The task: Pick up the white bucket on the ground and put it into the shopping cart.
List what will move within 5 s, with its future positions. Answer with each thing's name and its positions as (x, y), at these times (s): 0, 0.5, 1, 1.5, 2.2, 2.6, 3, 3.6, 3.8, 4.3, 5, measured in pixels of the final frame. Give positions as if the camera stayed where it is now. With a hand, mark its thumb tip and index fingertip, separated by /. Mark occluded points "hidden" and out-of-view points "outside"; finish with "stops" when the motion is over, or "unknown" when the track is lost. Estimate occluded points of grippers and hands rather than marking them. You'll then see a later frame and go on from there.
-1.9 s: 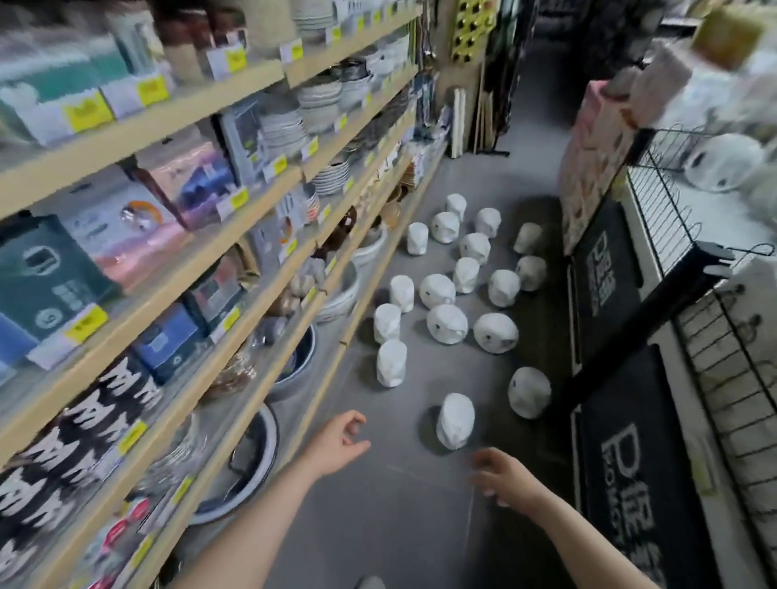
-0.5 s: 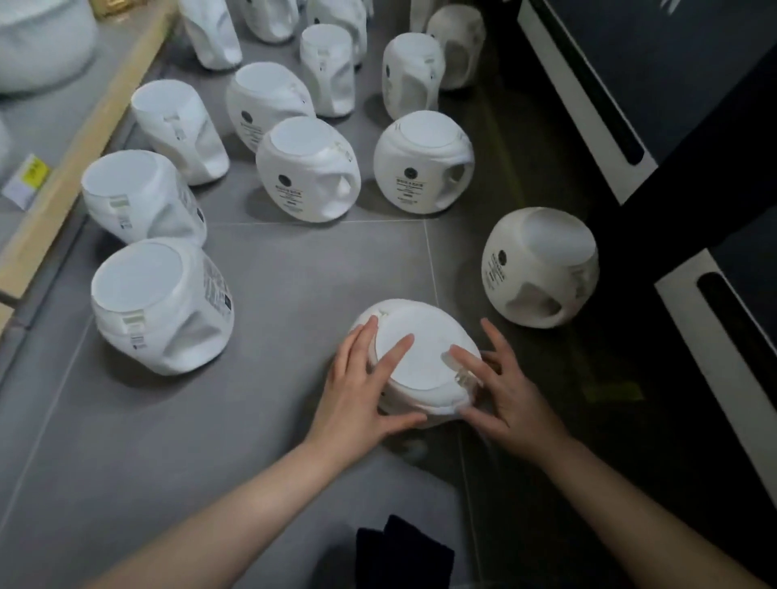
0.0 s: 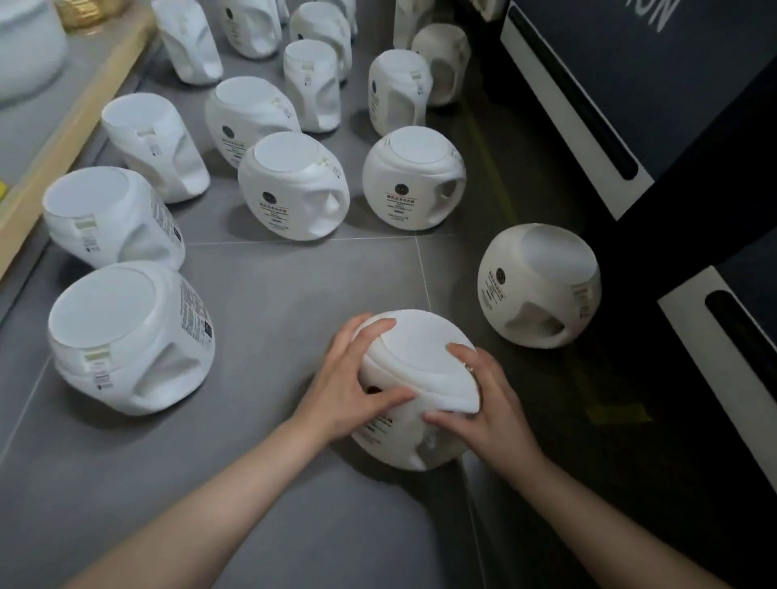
white plastic detergent bucket: (410, 389) (400, 372) (391, 394) hidden hidden hidden hidden hidden hidden hidden hidden
left hand: (412, 390)/(396, 320) (380, 370)/(355, 291) (366, 375)/(337, 315) unknown
right hand: (424, 419)/(443, 350) (418, 356)/(425, 302) (395, 357)/(413, 298) unknown

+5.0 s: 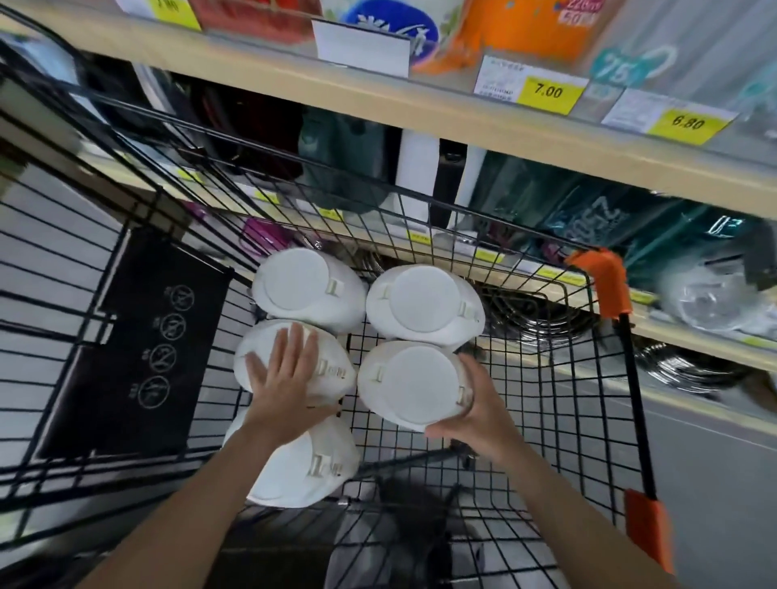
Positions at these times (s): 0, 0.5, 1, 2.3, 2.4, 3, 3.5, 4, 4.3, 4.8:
white plastic detergent bucket: (413, 385) (433, 404) stops
left hand: (342, 397)/(306, 328) (343, 359)/(332, 315) outside outside outside outside outside outside outside outside
right hand: (423, 433)/(442, 357) (475, 441)/(497, 362) outside outside outside outside outside outside outside outside

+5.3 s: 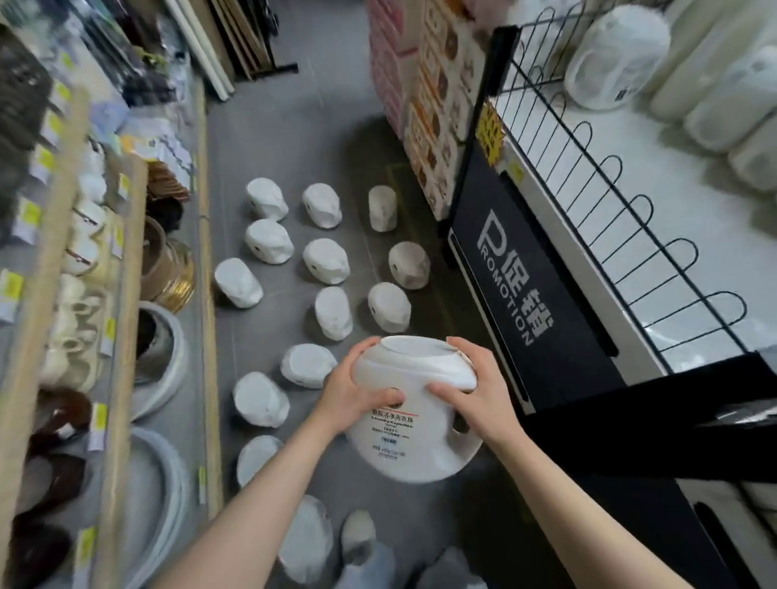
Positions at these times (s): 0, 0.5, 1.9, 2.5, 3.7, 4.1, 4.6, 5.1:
white plastic detergent bucket: (413, 409) (300, 394) hidden hidden hidden hidden hidden hidden
left hand: (402, 400)/(385, 342) (267, 369)/(225, 333) unknown
right hand: (429, 385)/(444, 342) (289, 337)/(302, 298) unknown

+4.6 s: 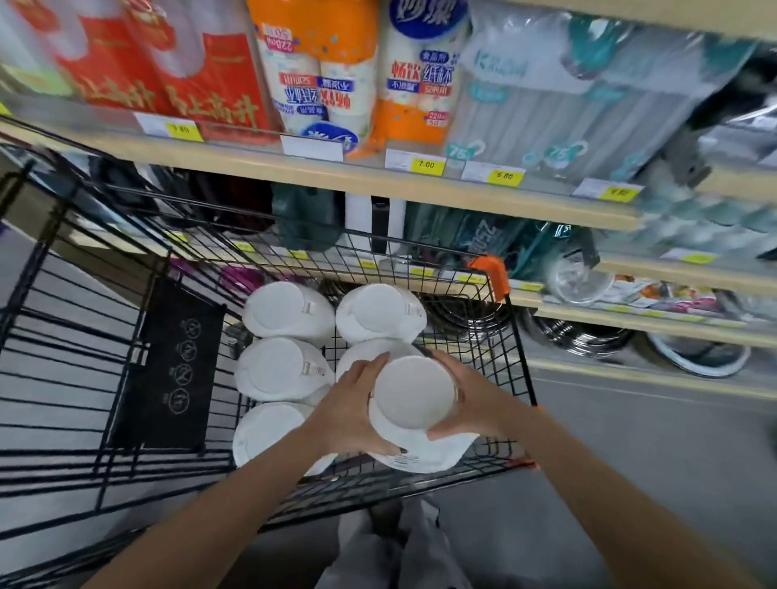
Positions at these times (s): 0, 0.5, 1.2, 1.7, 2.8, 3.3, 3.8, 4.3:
white plastic detergent bucket: (419, 413) (422, 345) (451, 405) (449, 418) (432, 434) (432, 434) hidden hidden
left hand: (401, 450)/(386, 350) (400, 357)/(399, 293) (443, 359)/(445, 364) (450, 419)/(438, 378) (424, 415)/(421, 362) (682, 437)/(675, 393) outside outside
right hand: (423, 439)/(423, 353) (420, 327)/(455, 304) (458, 415)/(480, 388) (447, 383)/(452, 352) (490, 434)/(484, 398) (770, 503)/(756, 475) outside outside

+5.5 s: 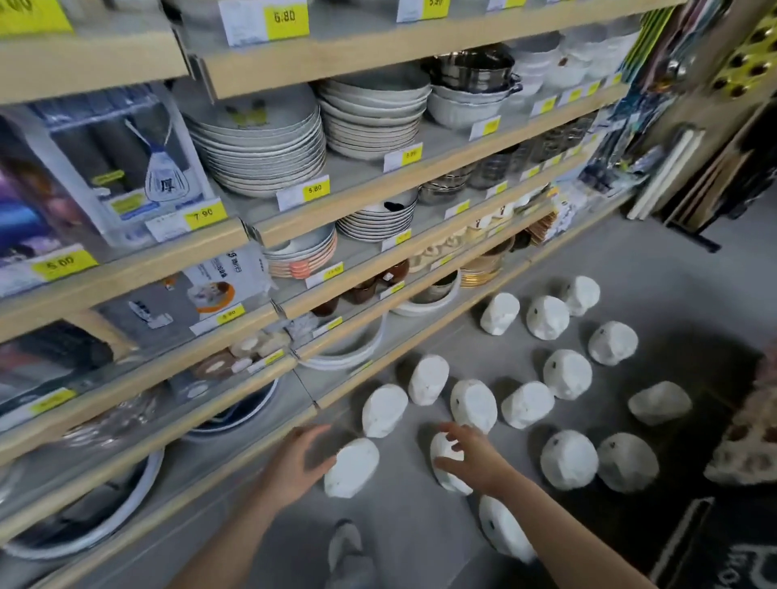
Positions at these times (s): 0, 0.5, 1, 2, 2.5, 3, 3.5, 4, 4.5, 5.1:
white plastic detergent bucket: (352, 468) (352, 468) (350, 467) (311, 403) (206, 523) outside hidden hidden hidden hidden
left hand: (334, 459)/(330, 424) (328, 472)/(321, 439) (348, 484)/(345, 465) (292, 402)/(272, 367) (134, 529)/(80, 500) outside unknown
right hand: (435, 458)/(436, 427) (387, 455)/(374, 421) (368, 473)/(350, 444) (321, 387)/(315, 350) (192, 469)/(180, 418) outside unknown

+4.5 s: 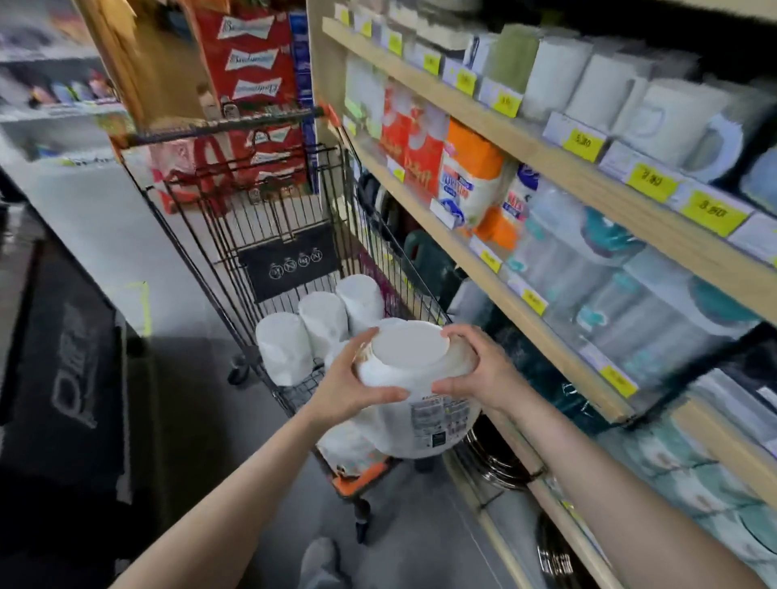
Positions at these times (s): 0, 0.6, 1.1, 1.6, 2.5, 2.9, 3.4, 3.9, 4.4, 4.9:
white plastic detergent bucket: (413, 389) (409, 354) (414, 389) (412, 396) (403, 410) hidden hidden hidden hidden hidden
left hand: (407, 393)/(382, 331) (412, 364)/(373, 335) (404, 416)/(387, 382) (372, 446)/(367, 391) (452, 410)/(467, 390) outside unknown
right hand: (431, 386)/(438, 335) (422, 361)/(419, 327) (424, 392)/(412, 361) (374, 415)/(368, 388) (512, 467)/(523, 454) outside unknown

